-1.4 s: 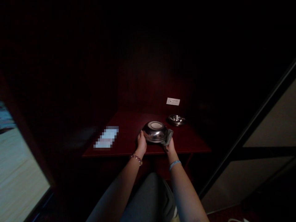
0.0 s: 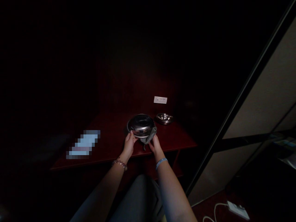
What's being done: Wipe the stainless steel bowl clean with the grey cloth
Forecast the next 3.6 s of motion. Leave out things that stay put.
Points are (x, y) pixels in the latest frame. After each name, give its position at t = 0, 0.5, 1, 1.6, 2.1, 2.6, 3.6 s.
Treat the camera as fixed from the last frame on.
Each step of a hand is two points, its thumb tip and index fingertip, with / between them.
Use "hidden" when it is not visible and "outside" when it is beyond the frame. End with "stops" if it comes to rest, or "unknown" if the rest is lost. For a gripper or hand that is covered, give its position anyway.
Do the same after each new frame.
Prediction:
stainless steel bowl: (141, 126) (141, 133) (144, 128) (141, 134) stops
left hand: (133, 131)/(136, 131) (128, 132)/(131, 131) (135, 132)/(137, 132) (126, 134)/(129, 133) stops

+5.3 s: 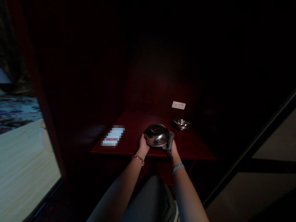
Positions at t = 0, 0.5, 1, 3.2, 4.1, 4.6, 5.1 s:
stainless steel bowl: (156, 135) (161, 133) (161, 130) (157, 132) (159, 134) (162, 130) (160, 135)
left hand: (144, 133)/(148, 131) (149, 132)/(153, 130) (153, 132)/(155, 133) unknown

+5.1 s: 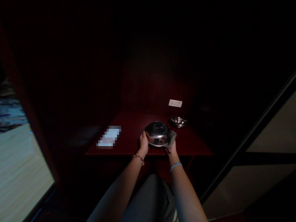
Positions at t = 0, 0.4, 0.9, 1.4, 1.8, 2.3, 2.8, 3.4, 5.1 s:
left hand: (144, 131)/(147, 131) (145, 131)/(148, 130) (149, 131)/(150, 131) (145, 131)/(148, 131) (145, 132)/(147, 131) (150, 131)/(151, 131) (151, 131)/(153, 131) (142, 132)/(146, 131) (141, 131)/(146, 130)

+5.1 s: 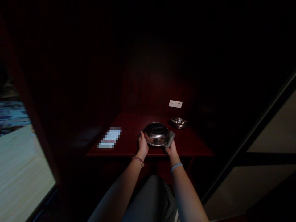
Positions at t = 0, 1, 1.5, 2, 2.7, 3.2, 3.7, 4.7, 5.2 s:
grey cloth: (170, 139) (171, 140) (171, 140) (171, 140) (175, 138) (178, 137) (152, 134) (159, 127) (163, 128)
left hand: (142, 132)/(147, 131) (150, 131)/(154, 132) (151, 132)/(153, 132) (151, 132)/(154, 132) (142, 133)/(146, 132) (144, 131)/(149, 134) (149, 133)/(150, 135) (145, 132)/(149, 136) (145, 132)/(150, 137)

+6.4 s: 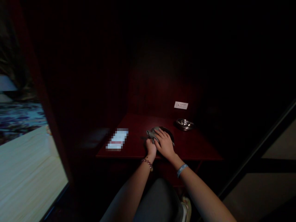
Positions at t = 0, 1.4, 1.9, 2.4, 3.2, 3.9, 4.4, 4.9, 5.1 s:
stainless steel bowl: (162, 139) (160, 135) (164, 134) (167, 133) (165, 135) (164, 136) (169, 132) (164, 136) (164, 137)
grey cloth: (154, 134) (173, 143) (175, 143) (175, 142) (177, 142) stops
left hand: (155, 137)/(156, 140) (146, 134)/(151, 133) (152, 132)/(156, 131) (159, 133)/(161, 135) (153, 133)/(156, 132) (152, 133)/(155, 134) (159, 133)/(162, 134) (152, 133)/(155, 134) (152, 133)/(155, 134)
right hand: (155, 141)/(152, 135) (174, 135)/(167, 133) (175, 136)/(170, 136) (176, 136)/(170, 135) (176, 136)/(171, 135) (176, 135)/(170, 134) (177, 135)/(173, 133) unknown

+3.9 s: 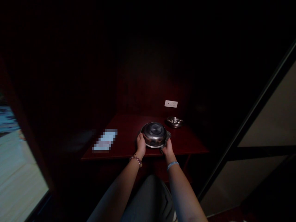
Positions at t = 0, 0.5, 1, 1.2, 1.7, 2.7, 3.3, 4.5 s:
stainless steel bowl: (154, 134) (159, 131) (154, 134) (154, 135) (157, 130) (156, 132) stops
left hand: (142, 132)/(145, 133) (149, 132)/(152, 133) (142, 132)/(145, 133) (142, 132)/(145, 133) (149, 132)/(153, 133) (145, 132)/(147, 131) (141, 132)/(146, 133) (145, 132)/(147, 132)

